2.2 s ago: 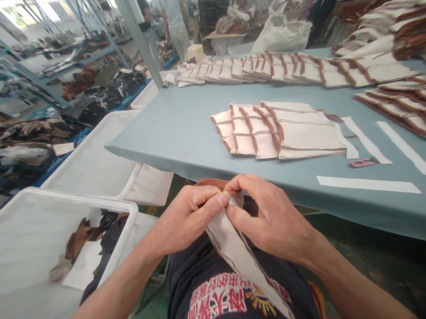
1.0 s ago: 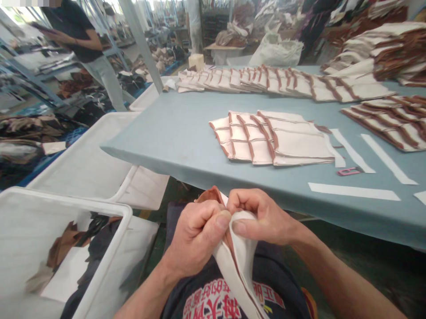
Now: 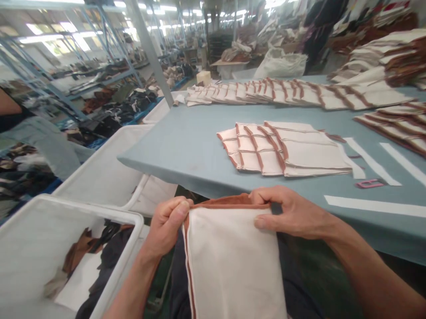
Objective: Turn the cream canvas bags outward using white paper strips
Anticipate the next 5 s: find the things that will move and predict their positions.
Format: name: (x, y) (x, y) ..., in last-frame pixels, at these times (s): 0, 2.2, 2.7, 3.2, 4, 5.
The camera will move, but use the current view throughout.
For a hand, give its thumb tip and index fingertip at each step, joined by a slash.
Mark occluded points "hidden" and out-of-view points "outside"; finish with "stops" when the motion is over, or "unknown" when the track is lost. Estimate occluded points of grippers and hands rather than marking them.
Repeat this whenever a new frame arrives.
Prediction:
cream canvas bag with brown lining: (233, 261) hidden hidden (211, 200) (216, 264) (228, 262)
white paper strip: (351, 165) (351, 165) (343, 136) (282, 157) (229, 218) (228, 221)
right hand: (252, 221)/(270, 216) (322, 139)/(326, 138) (335, 118)/(330, 122) (275, 133)/(275, 149) (227, 217)/(224, 212) (232, 218)/(228, 207)

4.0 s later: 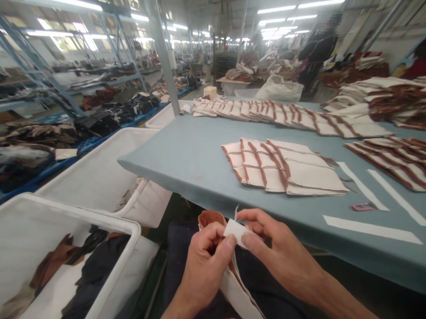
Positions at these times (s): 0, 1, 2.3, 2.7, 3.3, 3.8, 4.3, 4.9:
cream canvas bag with brown lining: (232, 282) (245, 280) (229, 286) (236, 267) (244, 267) (239, 270) (234, 267) (242, 268)
white paper strip: (236, 232) (237, 233) (235, 253) (267, 242) (265, 260) (255, 260) stops
left hand: (235, 234)/(229, 252) (238, 235)/(233, 256) (221, 273)/(215, 286) (219, 257)/(225, 274) (237, 244)/(238, 270) (238, 246)/(227, 272) (231, 244)/(221, 267) (242, 251)/(239, 268)
right hand: (240, 231)/(235, 226) (246, 233)/(243, 222) (234, 248)/(232, 260) (262, 243)/(262, 254) (254, 251)/(253, 262) (250, 249)/(254, 264) (241, 247)/(247, 255) (245, 250)/(247, 255)

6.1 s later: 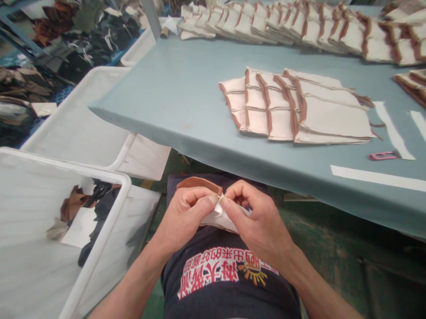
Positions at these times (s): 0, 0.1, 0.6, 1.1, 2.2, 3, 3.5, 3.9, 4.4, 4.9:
cream canvas bag with brown lining: (218, 219) (219, 221) (218, 222) (213, 211) (240, 257) (240, 258) (242, 252) (247, 248) (239, 242) (239, 242)
white paper strip: (223, 207) (223, 209) (229, 210) (230, 224) (230, 259) (224, 257) (220, 242) (231, 234) (253, 248) (262, 256)
left hand: (217, 200)/(213, 219) (216, 202)/(212, 219) (218, 203)/(213, 215) (212, 213)/(217, 222) (218, 216)/(210, 230) (217, 214)/(205, 226) (221, 203)/(211, 213) (229, 198)/(216, 209) (227, 213)/(224, 213) (221, 217)/(227, 222)
right hand: (225, 199)/(228, 208) (224, 200)/(227, 208) (223, 199)/(224, 206) (222, 206)/(228, 209) (229, 208)/(224, 218) (227, 200)/(229, 214) (232, 198)/(232, 207) (236, 195)/(235, 202) (233, 209)/(241, 217) (235, 225)/(241, 221)

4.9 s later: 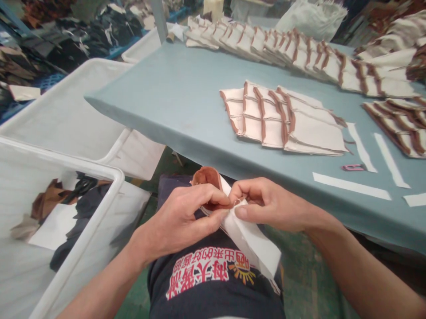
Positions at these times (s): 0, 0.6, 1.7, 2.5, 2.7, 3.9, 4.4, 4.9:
cream canvas bag with brown lining: (236, 232) (235, 232) (232, 233) (230, 237) (236, 242) (240, 225) (242, 230) (232, 238)
white paper strip: (257, 244) (258, 244) (248, 242) (238, 243) (232, 241) (244, 235) (255, 246) (249, 252)
left hand: (220, 209)/(226, 213) (223, 212)/(227, 215) (217, 211)/(211, 212) (212, 213)/(210, 220) (209, 210)/(211, 215) (225, 204)/(231, 204) (227, 212)/(239, 208) (233, 218)/(218, 231)
right hand: (234, 216)/(238, 214) (234, 219)/(237, 218) (230, 215)/(235, 218) (229, 214)/(229, 221) (226, 214)/(227, 220) (237, 208)/(237, 209) (242, 215)/(248, 216) (247, 220)/(241, 223)

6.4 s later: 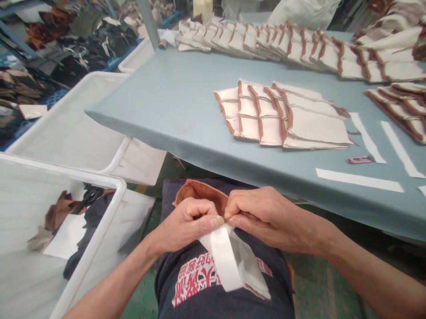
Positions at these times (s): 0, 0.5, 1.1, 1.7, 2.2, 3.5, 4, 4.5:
cream canvas bag with brown lining: (241, 253) (241, 245) (202, 212) (209, 199) (202, 210) (209, 199) (207, 207) (224, 199)
white paper strip: (225, 257) (226, 258) (211, 193) (210, 212) (217, 212) (220, 203) (222, 205) (209, 214)
left hand: (225, 218)/(202, 231) (217, 215)/(188, 229) (197, 167)/(188, 190) (186, 177)/(171, 201) (197, 178)/(179, 197) (211, 196)/(191, 214) (214, 195)/(205, 213) (207, 194)/(196, 214)
right hand: (230, 218)/(236, 231) (216, 210)/(235, 203) (217, 201)/(222, 203) (219, 221)/(229, 243) (231, 224)/(232, 207) (211, 204)/(224, 211) (220, 210)/(223, 211) (211, 215)/(214, 238)

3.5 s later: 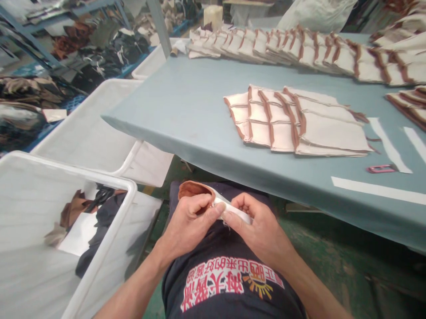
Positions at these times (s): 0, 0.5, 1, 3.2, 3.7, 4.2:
cream canvas bag with brown lining: (220, 206) (218, 214) (235, 206) (45, 114) hidden hidden
white paper strip: (232, 211) (232, 212) (221, 221) (46, 98) hidden hidden
left hand: (222, 203)/(202, 221) (225, 202)/(215, 220) (218, 201)/(207, 221) outside (138, 62)/(135, 70) (247, 109)/(236, 121)
right hand: (222, 211)/(235, 219) (231, 217)/(234, 219) (223, 223)/(226, 246) unknown

